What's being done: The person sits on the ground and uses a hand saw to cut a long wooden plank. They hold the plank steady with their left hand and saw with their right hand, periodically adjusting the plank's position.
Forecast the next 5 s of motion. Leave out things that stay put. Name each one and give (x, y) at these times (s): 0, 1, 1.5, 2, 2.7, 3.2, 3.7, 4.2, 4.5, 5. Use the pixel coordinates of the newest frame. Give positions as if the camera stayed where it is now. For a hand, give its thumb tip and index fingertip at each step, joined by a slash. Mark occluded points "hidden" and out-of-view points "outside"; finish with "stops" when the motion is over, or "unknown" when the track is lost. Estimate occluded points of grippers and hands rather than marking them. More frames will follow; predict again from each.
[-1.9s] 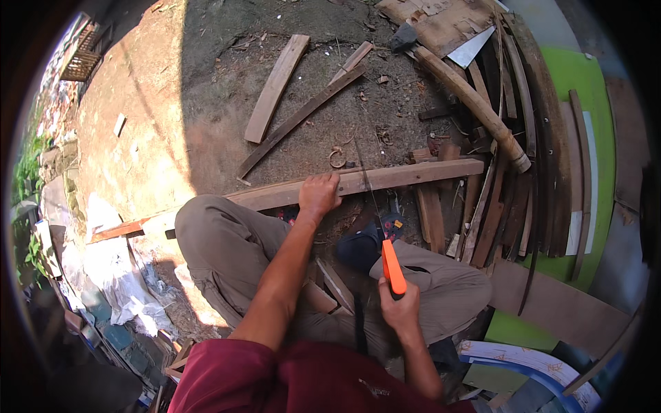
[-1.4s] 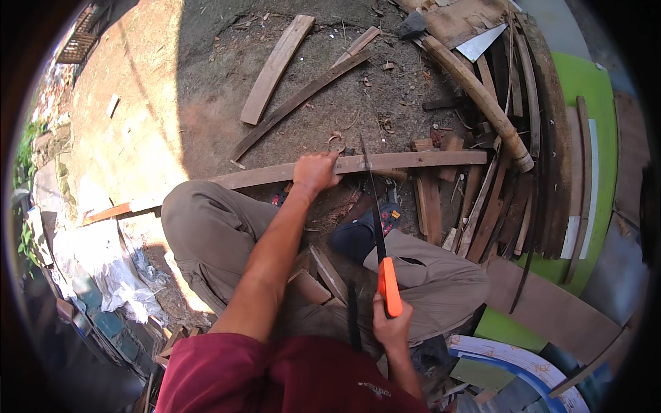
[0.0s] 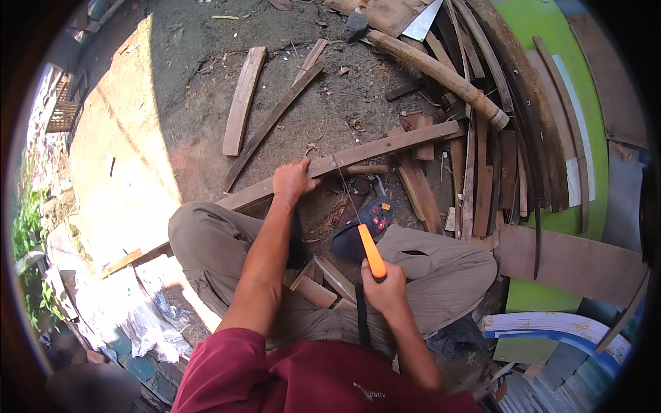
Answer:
hand saw with orange handle: (357, 219) (367, 233) (347, 187) (362, 216) (344, 173) (347, 178) (349, 186) (344, 168) stops
long wooden plank: (289, 181) (283, 187) (294, 184) (284, 183) (287, 185) (284, 183) (286, 180) (281, 175) (276, 177) (279, 169)
left hand: (318, 185)/(308, 169) (322, 181)/(313, 166) (320, 185)/(312, 170) (319, 183)/(311, 168) (320, 183)/(312, 168) (324, 182)/(311, 168) (327, 182)/(310, 164) (326, 177)/(310, 156) (328, 178)/(311, 152) (327, 174)/(307, 146)
right hand: (366, 261)/(370, 267) (378, 280)/(379, 279) (349, 228)/(351, 234) (372, 265)/(374, 267) (350, 217)/(354, 219) (351, 217)/(354, 217) (349, 221)/(352, 222) (345, 212)/(349, 214) (352, 205)/(358, 209) (345, 206)/(349, 212)

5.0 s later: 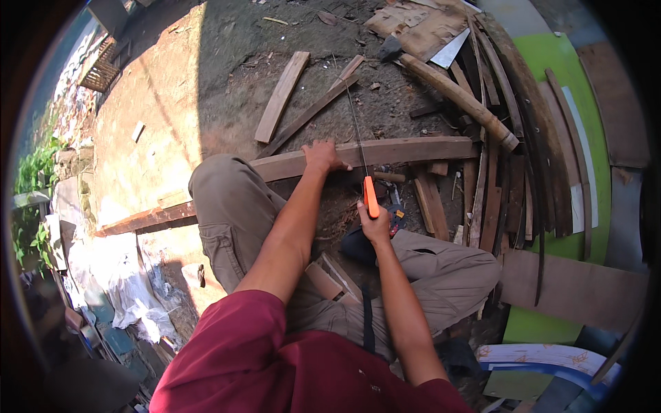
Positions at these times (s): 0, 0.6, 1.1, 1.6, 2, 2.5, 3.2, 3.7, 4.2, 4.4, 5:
hand saw with orange handle: (364, 163) (375, 189) (367, 164) (366, 174) (367, 184) (366, 191) (363, 180) (371, 188) (366, 182) (366, 181) (373, 164)
left hand: (348, 173)/(332, 146) (337, 174)/(329, 145) (334, 165)/(329, 141) (340, 168)/(329, 149) (339, 173)/(329, 153) (335, 181)/(326, 149) (343, 173)/(329, 140) (345, 177)/(332, 152) stops
right hand: (361, 203)/(364, 211) (376, 228)/(381, 230) (365, 207)/(367, 208) (366, 209)/(368, 213) (365, 224)/(368, 220) (359, 218)/(362, 223) (356, 210)/(359, 213) (364, 214)/(366, 221) (364, 213)/(366, 220) (365, 215)/(369, 221) (378, 200)/(382, 200)

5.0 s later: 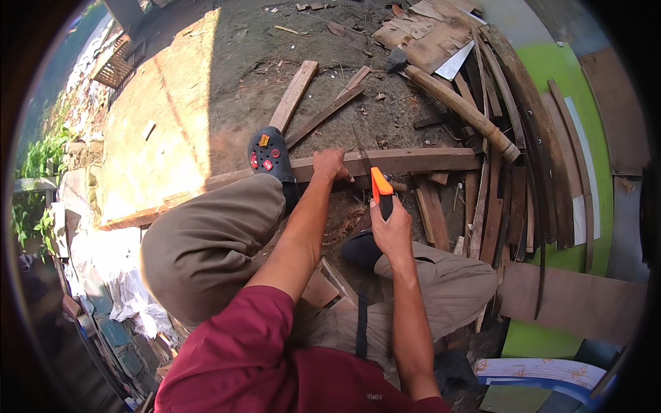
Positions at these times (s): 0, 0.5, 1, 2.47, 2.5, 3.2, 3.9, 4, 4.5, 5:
hand saw with orange handle: (371, 169) (382, 208) (368, 173) (377, 214) (374, 210) (376, 229) (367, 172) (365, 159) (361, 151) (365, 150)
right hand: (375, 205)/(380, 206) (386, 249)/(391, 250) (373, 214)/(376, 216) (379, 260)/(381, 265) (378, 256)/(380, 261) (375, 266)/(378, 264) (370, 212)/(371, 215) (364, 194)/(367, 197) (365, 189)/(368, 192) (372, 190)/(373, 195)

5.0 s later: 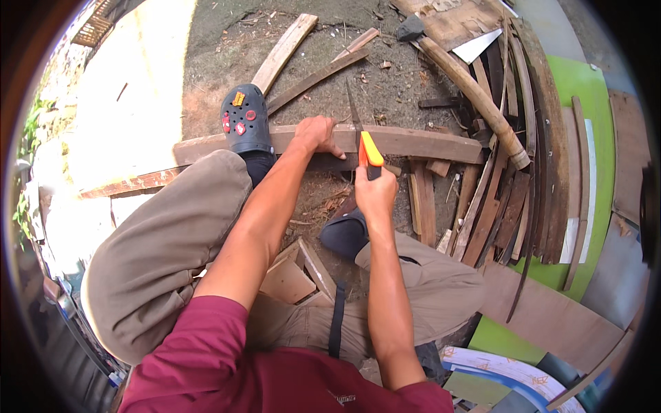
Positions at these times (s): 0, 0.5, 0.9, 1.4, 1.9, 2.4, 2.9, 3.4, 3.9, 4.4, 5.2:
hand saw with orange handle: (360, 130) (362, 135) (365, 223) (358, 186) (358, 218) (357, 207) (350, 209) (353, 185) (354, 150) (352, 146) (349, 159)
long wooden plank: (304, 138) (304, 139) (303, 139) (299, 142) (298, 137) (296, 138) (296, 137) (294, 137) (305, 136) (306, 121) (294, 109)
left hand: (341, 159)/(330, 129) (341, 159)/(330, 128) (338, 162)/(327, 130) (337, 163)/(325, 132) (336, 161)/(322, 130) (335, 161)/(321, 130) (332, 158)/(320, 127) (333, 158)/(321, 128) (333, 159)/(321, 128) (333, 141)/(319, 115) (316, 136)/(305, 109)
right hand: (362, 179)/(363, 184) (358, 179)/(360, 184) (360, 265)/(360, 265) (355, 235)/(357, 236) (357, 269)/(358, 268) (356, 257)/(357, 258) (352, 256)/(354, 255) (355, 236)/(357, 235) (342, 198)/(346, 198) (343, 195)/(347, 193) (340, 199)/(343, 198)

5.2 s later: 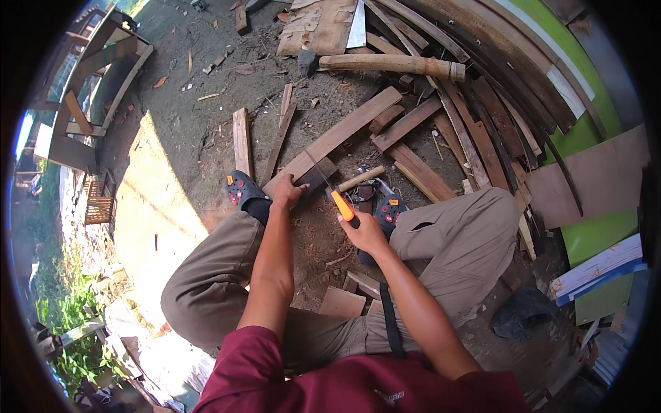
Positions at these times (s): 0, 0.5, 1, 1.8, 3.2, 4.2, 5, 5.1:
hand saw with orange handle: (329, 187) (365, 153) (441, 184) (445, 168) (434, 178) (424, 181) (433, 174) (433, 174)
long wooden plank: (284, 179) (271, 196) (283, 183) (292, 176) (296, 192) (302, 192) (304, 197) (303, 199)
short dark wooden beam: (406, 124) (406, 124) (406, 124) (411, 113) (426, 117) stops
left hand: (311, 187)/(293, 173) (287, 177)/(274, 172) (306, 187)/(291, 178) (313, 178)/(291, 165) (312, 191)/(297, 182) (318, 194)/(304, 183) (308, 205)/(302, 188) (308, 205)/(303, 190)
right hand: (343, 219)/(350, 218) (369, 201)/(376, 196) (406, 212)/(422, 210) (376, 125)/(395, 132) (396, 205)/(406, 213) (401, 198)/(413, 202) (396, 148)/(418, 141) (397, 148)/(416, 139)

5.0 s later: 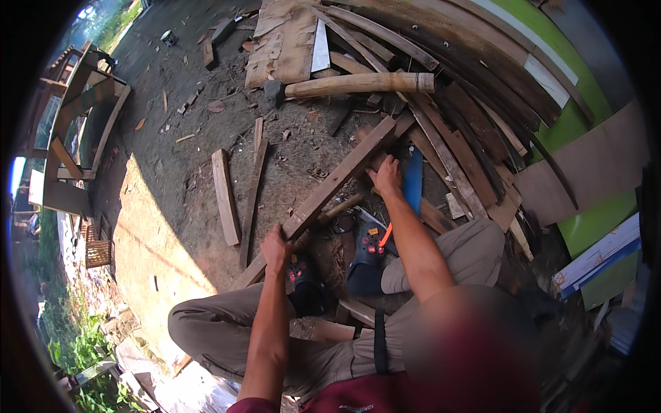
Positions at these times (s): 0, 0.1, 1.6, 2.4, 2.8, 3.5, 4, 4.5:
hand saw with orange handle: (411, 191) (411, 191) (404, 200) (421, 231) (418, 230) (396, 224) (389, 229) (382, 232)
left hand: (289, 242)/(280, 227) (288, 243)/(281, 228) (305, 235)/(282, 218) (292, 225)/(280, 217) (294, 230)/(283, 221) (297, 226)/(277, 214) (290, 224)/(282, 216) (295, 229)/(283, 221)
right hand: (369, 170)/(391, 158) (370, 170)/(389, 156) (374, 223)/(387, 224) (425, 267)/(428, 261) (421, 261)/(426, 257) (404, 265)/(408, 260) (396, 266)/(401, 265) (393, 269)/(399, 266)

